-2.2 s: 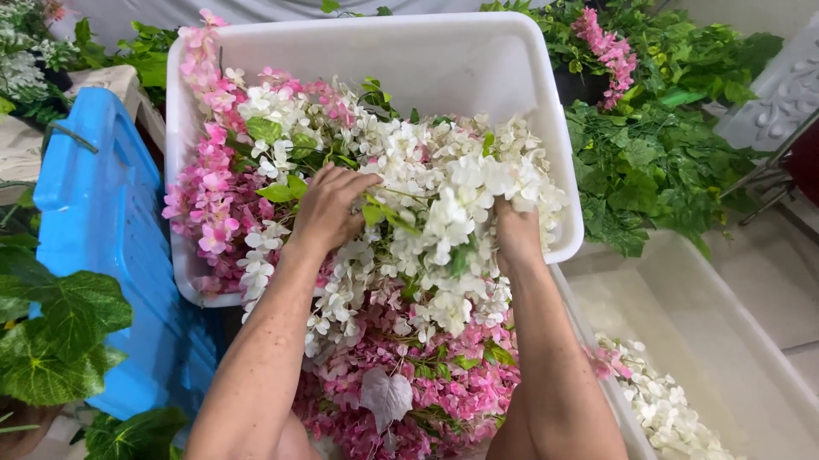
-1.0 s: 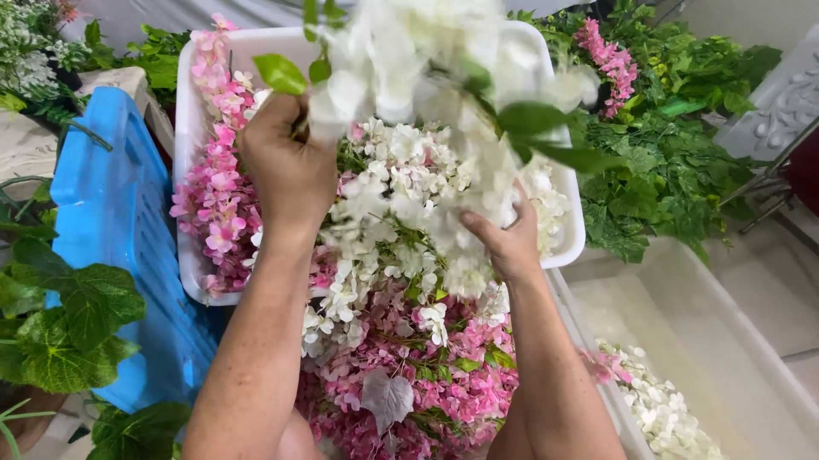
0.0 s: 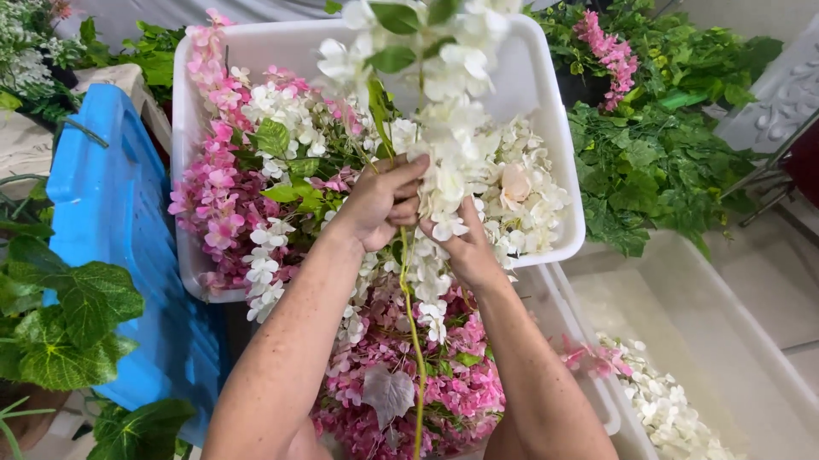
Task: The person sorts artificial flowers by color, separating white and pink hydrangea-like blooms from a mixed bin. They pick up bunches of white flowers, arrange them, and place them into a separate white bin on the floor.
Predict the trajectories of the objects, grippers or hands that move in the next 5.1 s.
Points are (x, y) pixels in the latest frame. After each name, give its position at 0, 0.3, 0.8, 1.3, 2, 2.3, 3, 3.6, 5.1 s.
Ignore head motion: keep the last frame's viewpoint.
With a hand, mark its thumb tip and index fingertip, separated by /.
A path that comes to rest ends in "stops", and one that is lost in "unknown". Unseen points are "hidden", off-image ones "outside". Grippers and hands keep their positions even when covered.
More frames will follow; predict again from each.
white flower stem with green leaves: (442, 134) (445, 149) (456, 160) (457, 152) (411, 131) (383, 145) (501, 205) (731, 323) (722, 420)
left hand: (428, 159)/(418, 174) (423, 151)/(415, 166) (437, 149)/(425, 170) (468, 163)/(448, 155) (457, 285)/(481, 179) (407, 167)/(470, 186) (485, 206)/(504, 201) (691, 313)/(728, 308) (695, 392)/(738, 393)
right hand: (422, 225)/(438, 178) (428, 226)/(435, 192) (461, 230)/(452, 207) (414, 245)/(429, 211) (463, 252)/(442, 216) (466, 256)/(445, 240) (599, 270)/(600, 245) (817, 429)/outside outside

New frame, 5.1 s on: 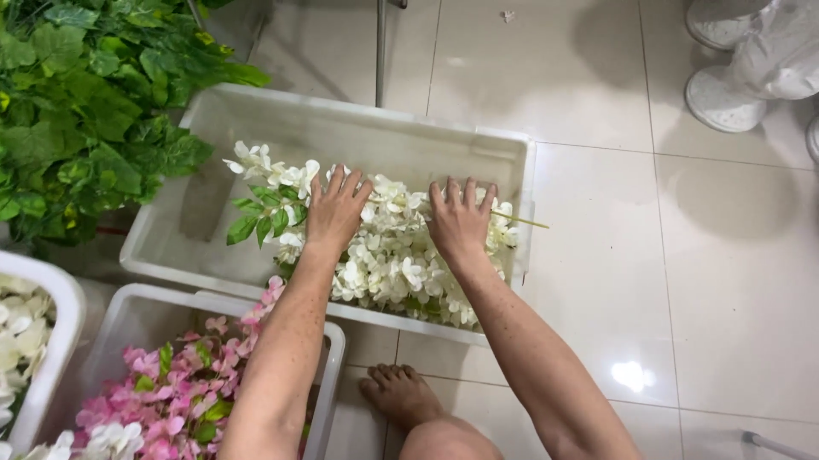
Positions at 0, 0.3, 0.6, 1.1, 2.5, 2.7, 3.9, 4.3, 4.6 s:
white flower stem with green leaves: (388, 207) (392, 211) (401, 220) (374, 196) stops
left hand: (355, 214)/(366, 185) (373, 235)/(372, 194) (379, 247)/(377, 204) (384, 229)/(372, 196) outside outside outside outside outside
right hand: (432, 216)/(434, 185) (423, 231)/(431, 202) (416, 233)/(436, 208) (405, 228)/(422, 202) outside outside outside outside outside

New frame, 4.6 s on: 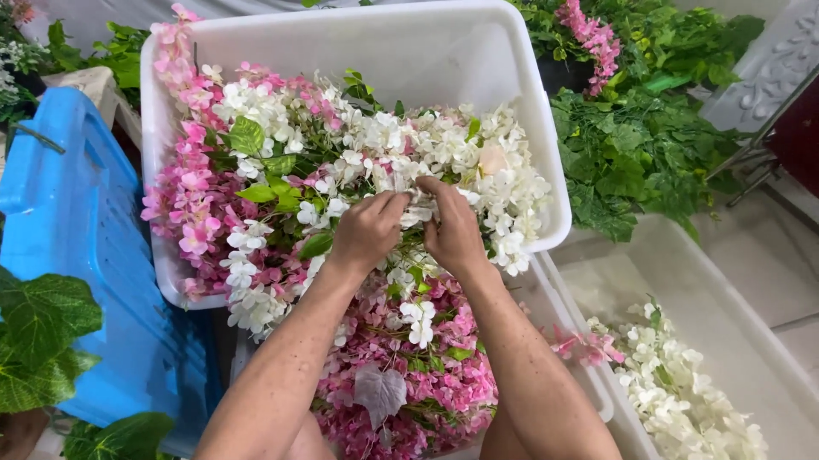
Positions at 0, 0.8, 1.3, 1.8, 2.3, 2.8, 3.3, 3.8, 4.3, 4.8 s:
white flower spray with bent stem: (409, 204) (393, 203) (392, 228) (409, 234) (393, 219) (376, 225) (405, 238) (410, 233) (409, 217) (378, 207)
left hand: (394, 205)/(407, 196) (363, 191)/(351, 147) (395, 182)/(413, 180) (427, 208)/(422, 193) (357, 161)/(348, 151) (349, 146)/(335, 133) (410, 209)/(406, 190) (399, 255)/(397, 218) (406, 237)/(391, 226) (344, 180)/(362, 183)
right hand: (429, 218)/(417, 176) (412, 205)/(410, 200) (392, 260)/(397, 263) (427, 263)/(445, 282) (429, 222)/(434, 171) (391, 273)/(388, 219) (409, 213)/(407, 228) (473, 172)/(450, 174) (497, 173)/(475, 166) (497, 171)/(435, 208)

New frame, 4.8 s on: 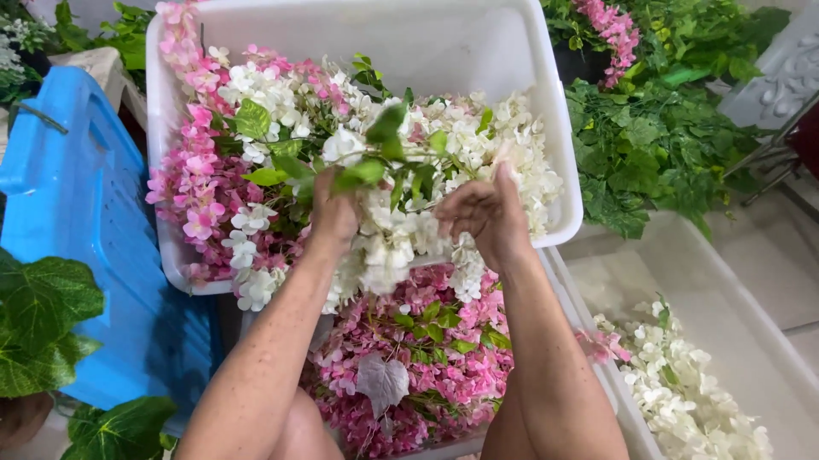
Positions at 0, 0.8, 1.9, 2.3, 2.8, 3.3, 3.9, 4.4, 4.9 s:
white flower spray with bent stem: (388, 198) (388, 192) (406, 197) (456, 188) (549, 167) (455, 165) (412, 193) (416, 184) (443, 187)
left hand: (353, 169)/(371, 173) (408, 187)/(412, 185) (407, 206)/(418, 166) (382, 268)/(371, 220) (360, 254)/(364, 213) (447, 234)/(441, 236) (410, 186)/(403, 216) (408, 186)/(420, 213) (402, 230)/(427, 206)
right hand: (513, 164)/(447, 201) (429, 215)/(426, 187) (435, 190)/(435, 183) (495, 167)/(492, 204) (607, 168)/(609, 155) (478, 174)/(474, 166) (435, 207)/(439, 178) (408, 217)/(411, 222) (436, 216)/(439, 213)

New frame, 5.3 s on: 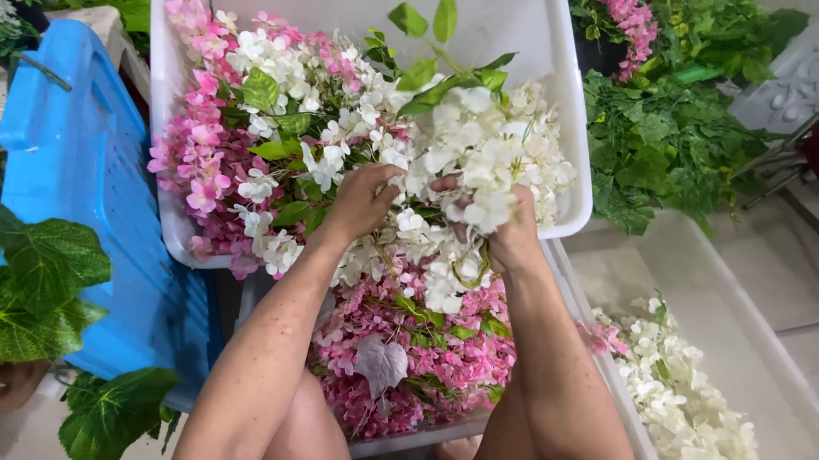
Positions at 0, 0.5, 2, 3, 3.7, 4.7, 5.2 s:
white flower spray with bent stem: (473, 160) (500, 157) (478, 146) (503, 141) (498, 144) (487, 151) (481, 155)
left hand: (392, 187)/(404, 173) (386, 164)/(395, 181) (408, 200)/(411, 150) (412, 175)/(410, 166) (397, 172)/(399, 183) (395, 159)/(404, 128) (483, 256)/(462, 232)
right hand: (464, 197)/(455, 193) (491, 166)/(481, 174) (440, 159)/(444, 147) (496, 152)/(491, 148) (487, 176)/(475, 165) (485, 166)/(472, 181) (486, 171)/(486, 159)

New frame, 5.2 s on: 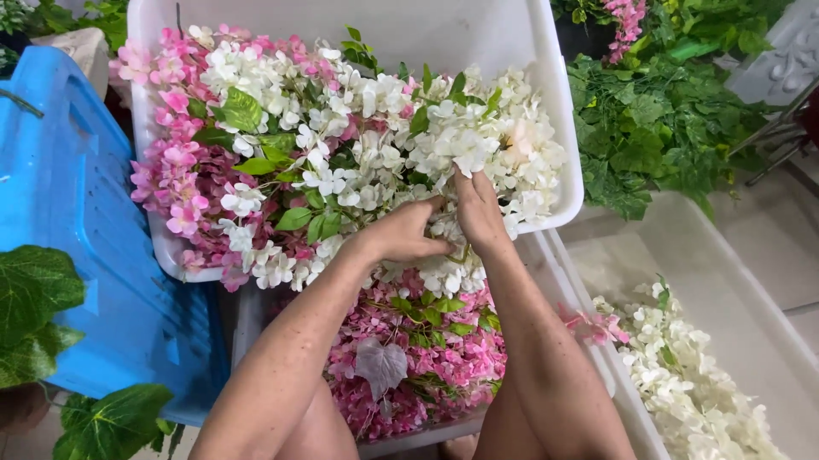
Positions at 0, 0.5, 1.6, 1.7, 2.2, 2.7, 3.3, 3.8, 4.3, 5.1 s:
white flower spray with bent stem: (457, 153) (462, 150) (438, 144) (439, 142) (443, 129) (403, 145) (453, 168) (484, 177) (494, 169) (503, 142)
left hand: (464, 256)/(444, 233) (406, 208)/(410, 194) (359, 137)/(371, 124) (358, 115)/(378, 124) (351, 75)/(363, 89) (363, 147)/(365, 112) (477, 204)/(490, 186) (503, 206)/(529, 160) (460, 151)/(477, 134) (455, 149)/(443, 105)
right hand: (460, 170)/(462, 158) (477, 167)/(468, 156) (443, 172)/(435, 155) (441, 170)/(439, 146) (446, 151)/(443, 141) (412, 183)/(429, 123) (513, 198)/(533, 164) (523, 180)/(523, 163) (547, 169)/(541, 148) (504, 176)/(507, 189)

